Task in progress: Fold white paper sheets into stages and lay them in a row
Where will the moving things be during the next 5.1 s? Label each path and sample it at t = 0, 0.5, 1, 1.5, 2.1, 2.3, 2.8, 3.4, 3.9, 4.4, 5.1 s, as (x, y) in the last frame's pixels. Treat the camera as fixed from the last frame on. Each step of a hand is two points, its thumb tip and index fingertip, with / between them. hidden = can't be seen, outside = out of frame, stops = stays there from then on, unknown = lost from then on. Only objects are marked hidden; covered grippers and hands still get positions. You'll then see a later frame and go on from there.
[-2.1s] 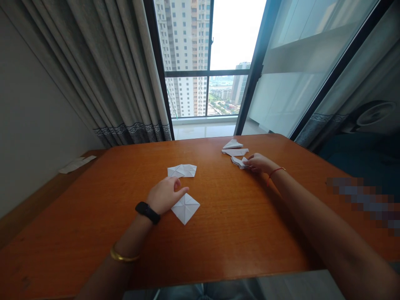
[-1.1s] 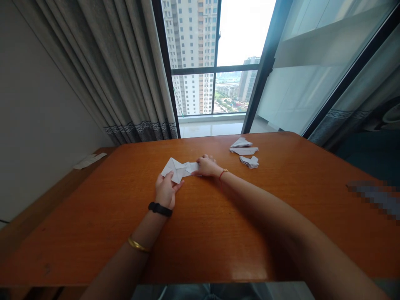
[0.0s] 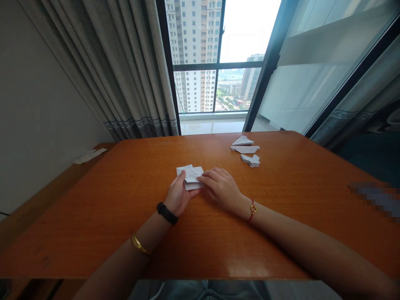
folded white paper square: (193, 185) (201, 189) (198, 191) (202, 184) (194, 177) (197, 180) (207, 187) (209, 177) (208, 182) (214, 192) (262, 179)
folded white paper square: (194, 174) (204, 185) (204, 181) (203, 182) (194, 175) (197, 179) hidden hidden hidden hidden hidden
folded white paper square: (182, 170) (182, 170) (182, 170) (182, 170) (211, 165) (235, 159) (210, 185) (211, 175) (210, 181) hidden hidden
left hand: (187, 170)/(193, 167) (193, 175)/(199, 172) (194, 175)/(200, 170) (200, 178)/(201, 170) (189, 173)/(191, 165) (190, 175)/(193, 169) (197, 177)/(206, 175) (203, 180)/(201, 174) (204, 186)/(203, 191) (209, 191)/(206, 195) (210, 195)/(212, 193)
right hand: (204, 184)/(198, 180) (208, 177)/(203, 177) (208, 174)/(205, 174) (208, 161)/(207, 163) (211, 165)/(216, 166) (236, 155)/(237, 163) (211, 180)/(210, 179) (214, 180)/(218, 182) (212, 186)/(211, 189) (215, 190)/(219, 196) (261, 178)/(269, 180)

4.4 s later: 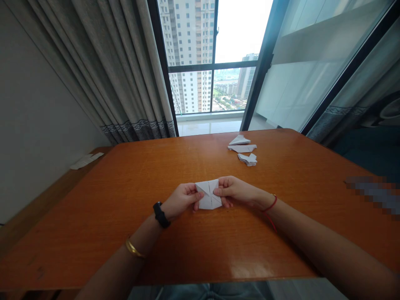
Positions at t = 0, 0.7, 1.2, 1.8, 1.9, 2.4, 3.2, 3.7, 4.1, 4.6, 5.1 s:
folded white paper square: (209, 194) (259, 178) (258, 174) stops
left hand: (206, 193)/(204, 197) (208, 197)/(210, 194) (207, 197)/(210, 195) (200, 194)/(193, 200) (196, 193)/(184, 200) (196, 198)/(181, 206) (196, 202)/(181, 207) (196, 201)/(183, 207) (193, 191)/(181, 199) (194, 193)/(182, 201) (194, 194)/(183, 202)
right hand: (212, 191)/(217, 197) (258, 177)/(266, 179) (260, 172)/(262, 169) (239, 178)/(244, 179) (235, 182)/(242, 187) (227, 196)/(241, 204) (224, 199)/(241, 205) (224, 197)/(244, 200) (228, 189)/(246, 191) stops

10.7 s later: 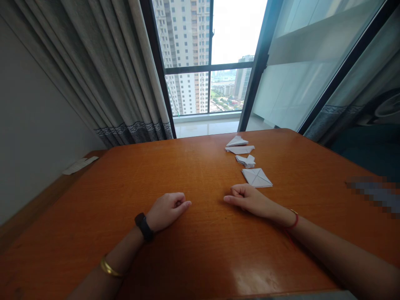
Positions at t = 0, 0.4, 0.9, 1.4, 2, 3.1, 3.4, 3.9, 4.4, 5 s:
folded white paper square: (257, 178) (257, 178) (257, 178) (257, 178) (257, 178) (257, 178) (257, 178) (257, 178) (257, 190) (204, 190)
white paper airplane: (238, 142) (238, 142) (238, 142) (238, 142) (238, 142) (238, 142) (238, 142) (231, 146) (226, 150) (224, 149)
long folded white paper shapes: (240, 150) (240, 150) (240, 150) (240, 150) (240, 150) (228, 150) (204, 182) stops
left hand: (191, 201)/(179, 210) (191, 202)/(179, 211) (195, 200)/(183, 207) (193, 198)/(180, 207) (193, 201)/(181, 208) (194, 204)/(182, 210) (194, 199)/(188, 193) (195, 205)/(196, 190) (200, 210)/(200, 183) (196, 205)/(199, 188)
right hand: (224, 199)/(242, 199) (224, 199)/(243, 199) (223, 199)/(241, 200) (223, 199)/(241, 199) (225, 197)/(243, 199) (223, 154)/(224, 151) (213, 164)/(208, 152) unknown

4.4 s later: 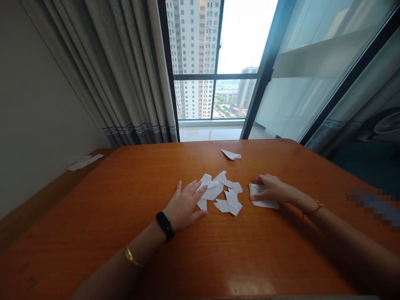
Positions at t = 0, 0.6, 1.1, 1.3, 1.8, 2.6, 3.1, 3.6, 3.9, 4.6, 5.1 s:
folded white paper square: (262, 196) (213, 191) (213, 191) (213, 191) (213, 191) (217, 183) (225, 188) (233, 192) (221, 199) hidden hidden
white paper airplane: (232, 155) (229, 154) (221, 175) (219, 176) (218, 177) (214, 175) (214, 176) (214, 176) (210, 173) (187, 171) (194, 176)
small notched white origami stack: (231, 200) (231, 200) (231, 200) (231, 200) (231, 200) (231, 200) (231, 200) (231, 200) (231, 200) (217, 218) (217, 215)
pile of folded white papers: hidden (217, 195) (217, 195) (214, 193) (214, 193) (213, 200) (214, 201) (214, 201) (217, 199) (207, 194) (210, 194)
left hand: (206, 212)/(208, 186) (204, 206)/(207, 190) (202, 205)/(206, 189) (203, 202)/(206, 195) (184, 184)/(190, 180) (202, 199)/(201, 181) (197, 192)/(194, 172) (198, 183)/(203, 175) (216, 219)/(205, 176) (210, 203)/(202, 164) (212, 227)/(207, 175)
right hand: (251, 195)/(255, 185) (225, 157)/(228, 150) (222, 182)/(220, 170) (219, 208)/(217, 183) (233, 188)/(231, 184) (223, 186)/(215, 185) (222, 186)/(223, 188) (227, 190)/(228, 187) (229, 195)/(226, 187) (219, 227)/(212, 186) (216, 214)/(212, 179)

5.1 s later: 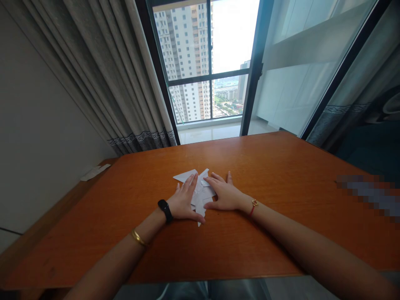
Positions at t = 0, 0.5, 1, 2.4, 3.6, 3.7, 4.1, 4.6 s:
white paper airplane: (185, 176) (178, 171) (134, 167) stops
small notched white origami stack: (201, 209) (197, 193) hidden hidden hidden hidden hidden hidden
pile of folded white papers: (198, 192) (188, 184) (148, 166) stops
left hand: (203, 222)/(196, 174) (198, 200)/(196, 175) (163, 161)/(153, 154) (189, 203)/(183, 207) stops
right hand: (205, 210)/(203, 178) (210, 197)/(207, 173) (209, 196)/(206, 179) (221, 190)/(220, 193) stops

